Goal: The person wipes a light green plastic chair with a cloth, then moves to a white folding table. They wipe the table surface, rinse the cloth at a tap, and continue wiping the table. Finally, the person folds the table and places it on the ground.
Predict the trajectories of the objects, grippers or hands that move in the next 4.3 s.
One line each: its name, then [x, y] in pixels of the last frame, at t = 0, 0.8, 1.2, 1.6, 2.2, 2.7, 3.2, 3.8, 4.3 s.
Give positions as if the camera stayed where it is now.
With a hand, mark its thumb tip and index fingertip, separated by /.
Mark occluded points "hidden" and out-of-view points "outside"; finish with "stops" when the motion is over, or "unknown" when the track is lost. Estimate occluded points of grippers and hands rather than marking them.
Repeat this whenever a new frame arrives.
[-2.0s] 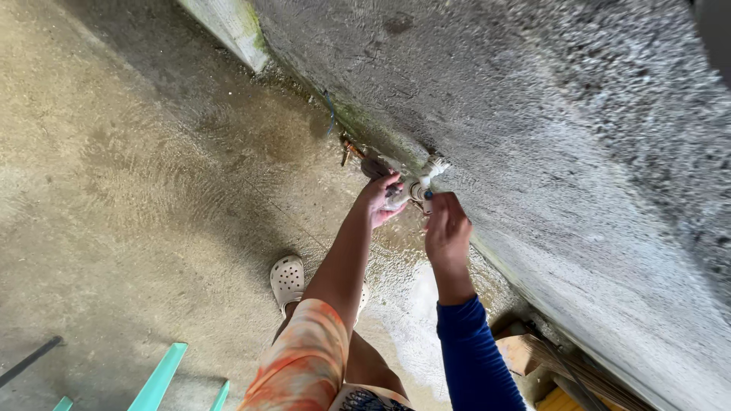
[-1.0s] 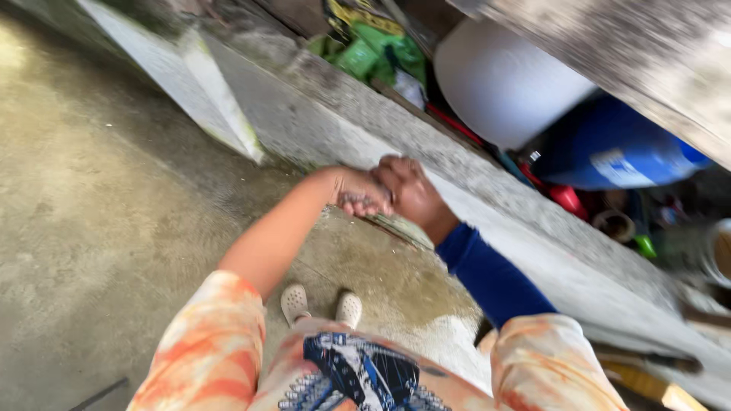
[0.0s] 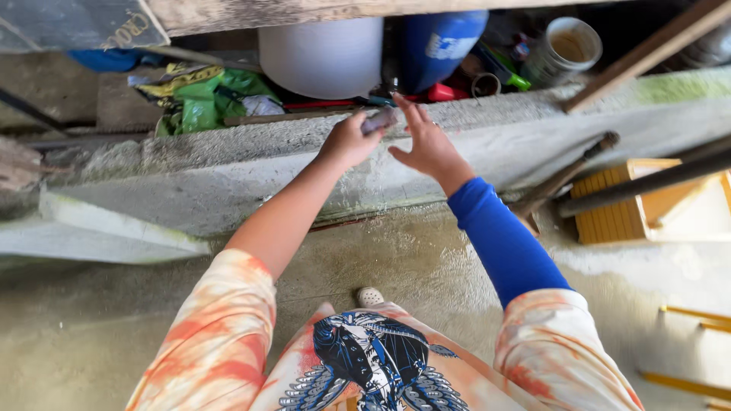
grey-purple cloth: [379, 120] [699, 356] outside outside outside outside outside outside outside
left hand: [383, 133]/[372, 130] [689, 375]/[675, 355] outside outside outside outside outside outside outside
right hand: [393, 157]/[396, 102] [722, 365]/[725, 369] outside outside outside outside outside outside outside

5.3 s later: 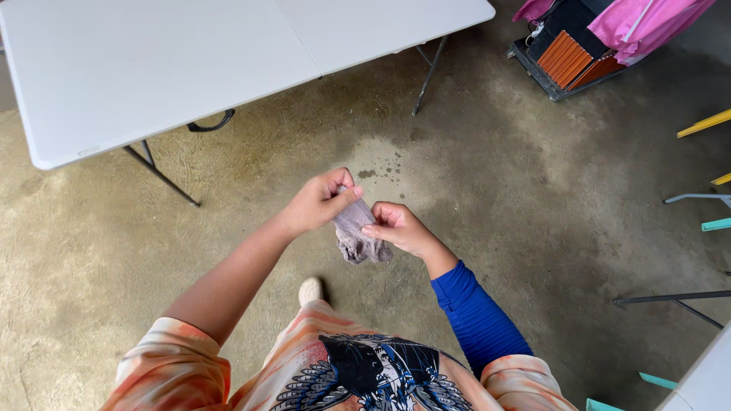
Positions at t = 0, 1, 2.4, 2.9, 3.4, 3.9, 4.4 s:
grey-purple cloth: [360, 232] outside outside outside outside outside outside
left hand: [359, 192]/[347, 198] outside outside outside outside outside outside
right hand: [363, 229]/[371, 225] [596, 36]/[596, 32] outside outside outside outside outside

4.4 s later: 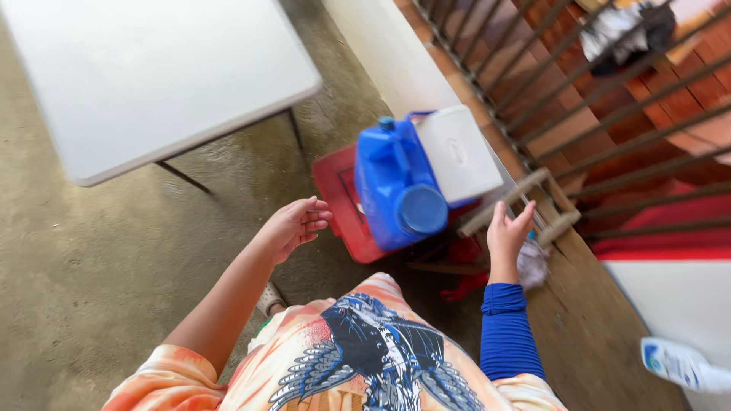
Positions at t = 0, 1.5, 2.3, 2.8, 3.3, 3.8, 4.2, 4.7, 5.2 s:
white folding table: [160, 74] [160, 74] [160, 74] [160, 74] [160, 74] [160, 74] outside outside outside
left hand: [313, 200]/[325, 208] outside outside outside outside outside outside outside outside
right hand: [499, 202]/[533, 197] outside/[3, 13] outside outside outside outside outside outside outside

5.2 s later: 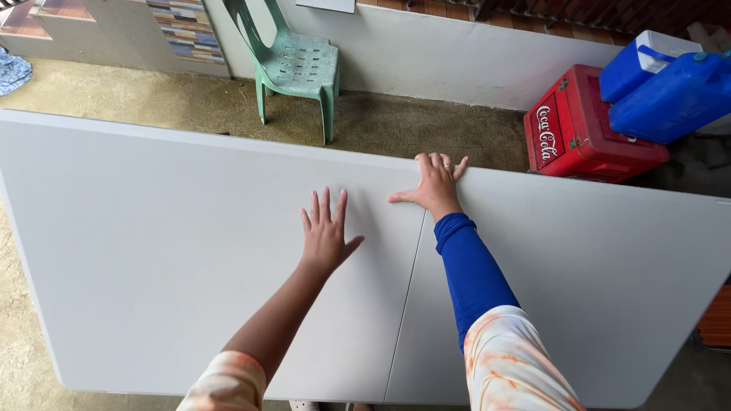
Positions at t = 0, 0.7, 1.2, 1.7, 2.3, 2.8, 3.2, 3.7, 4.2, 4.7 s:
white folding table: [405, 285] [405, 358] [391, 409] outside outside outside outside outside outside outside
left hand: [362, 240]/[341, 192] [356, 334]/[327, 297] outside/[312, 404] outside outside outside outside outside outside outside
right hand: [387, 203]/[417, 162] [449, 332]/[482, 313] outside/[461, 410] outside outside outside outside outside outside [523, 402]/[529, 402]

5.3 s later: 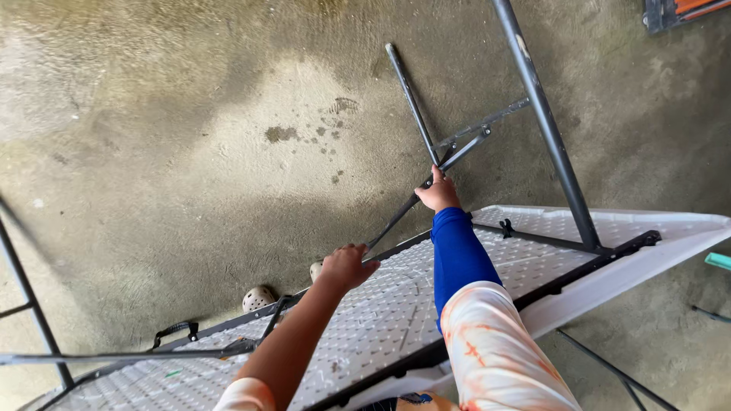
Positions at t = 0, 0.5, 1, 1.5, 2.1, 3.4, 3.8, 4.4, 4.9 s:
white folding table: [331, 331] [338, 329] [325, 334] [306, 345] [231, 391] outside outside outside outside
left hand: [379, 268]/[366, 249] [365, 275]/[363, 251] [352, 293]/[345, 275] [304, 309]/[299, 290] outside/[155, 386] outside outside outside outside
right hand: [417, 191]/[436, 165] [393, 211]/[406, 193] [382, 237]/[403, 232] [508, 77]/[529, 67] [387, 258]/[407, 256] outside/[353, 399] outside outside/[345, 375] outside

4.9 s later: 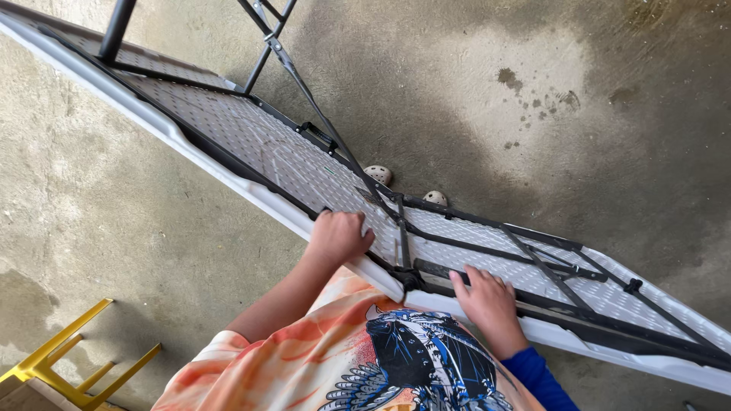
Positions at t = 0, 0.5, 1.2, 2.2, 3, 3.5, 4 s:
white folding table: [400, 237] [372, 225] [352, 224] [352, 231] [354, 220] [354, 208] [363, 192]
left hand: [370, 232]/[354, 233] [307, 69]/[303, 63] [280, 88]/[268, 87] [236, 111]/[262, 119] [327, 131]/[308, 118] outside [276, 126]/[253, 119]
right hand: [451, 277]/[464, 266] [463, 289]/[473, 279] [380, 190]/[387, 174] [340, 183]/[347, 175] [375, 164]/[376, 170] [392, 189]/[393, 192] [483, 126]/[497, 100]

